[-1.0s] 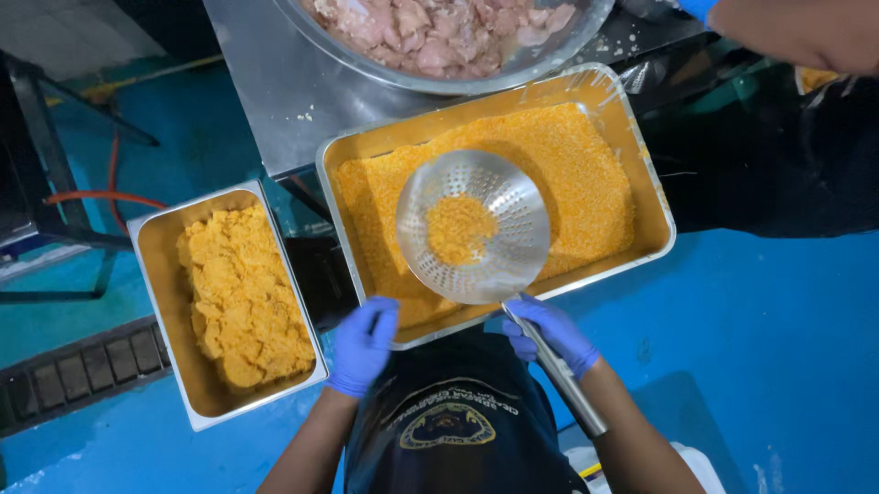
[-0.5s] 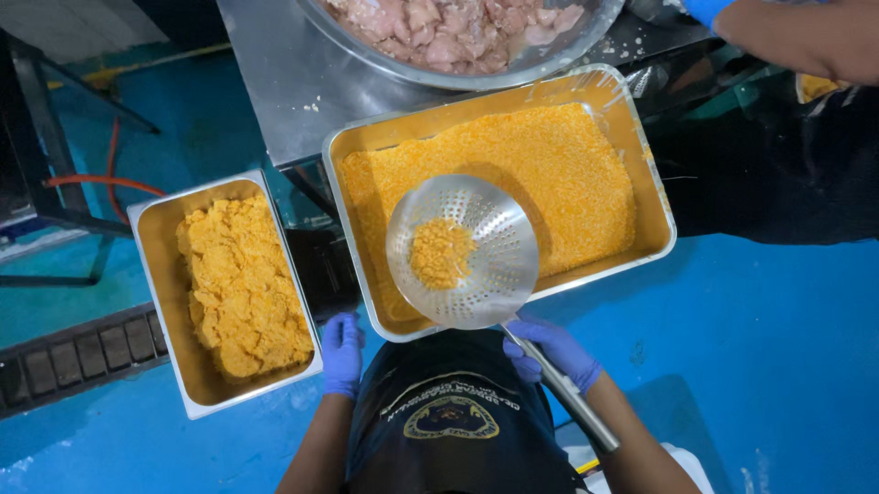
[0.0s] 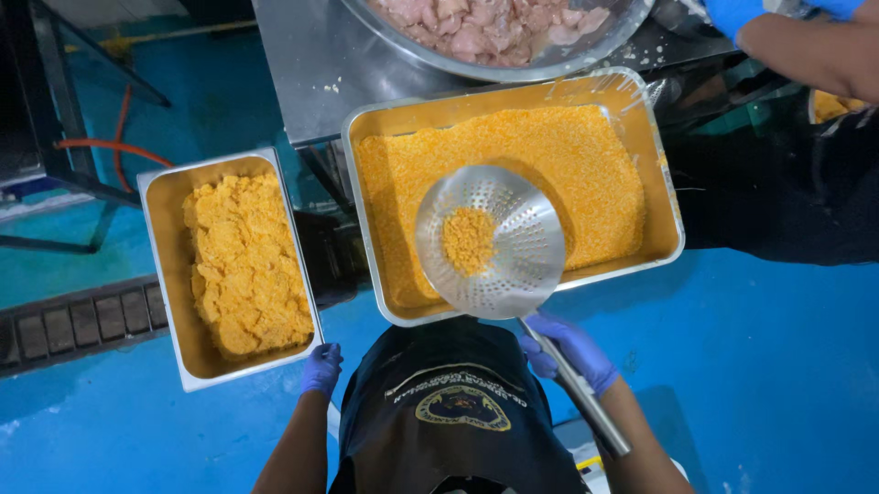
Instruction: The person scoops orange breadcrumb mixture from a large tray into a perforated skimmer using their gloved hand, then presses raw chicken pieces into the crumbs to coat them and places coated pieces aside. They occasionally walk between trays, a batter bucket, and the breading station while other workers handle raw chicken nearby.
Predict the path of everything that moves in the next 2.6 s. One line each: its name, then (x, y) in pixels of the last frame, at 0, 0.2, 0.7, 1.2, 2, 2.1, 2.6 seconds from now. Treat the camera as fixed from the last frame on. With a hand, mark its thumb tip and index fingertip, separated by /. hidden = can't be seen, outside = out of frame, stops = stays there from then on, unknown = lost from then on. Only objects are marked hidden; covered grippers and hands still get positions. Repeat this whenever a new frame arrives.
perforated steel skimmer: (501, 265) (524, 257) (517, 256) (502, 210) (684, 342) (739, 370) (861, 418)
left hand: (346, 329)/(343, 333) (346, 335)/(343, 338) (356, 321)/(354, 322) (342, 327)/(340, 328) (495, 329)/(484, 326) (529, 331)/(518, 330) (646, 314)/(629, 311)
right hand: (530, 317)/(524, 318) (540, 317)/(536, 323) (539, 315)/(535, 324) (511, 270)/(508, 273) (702, 410)/(681, 415) (743, 435)/(722, 435) (837, 445)/(816, 432)

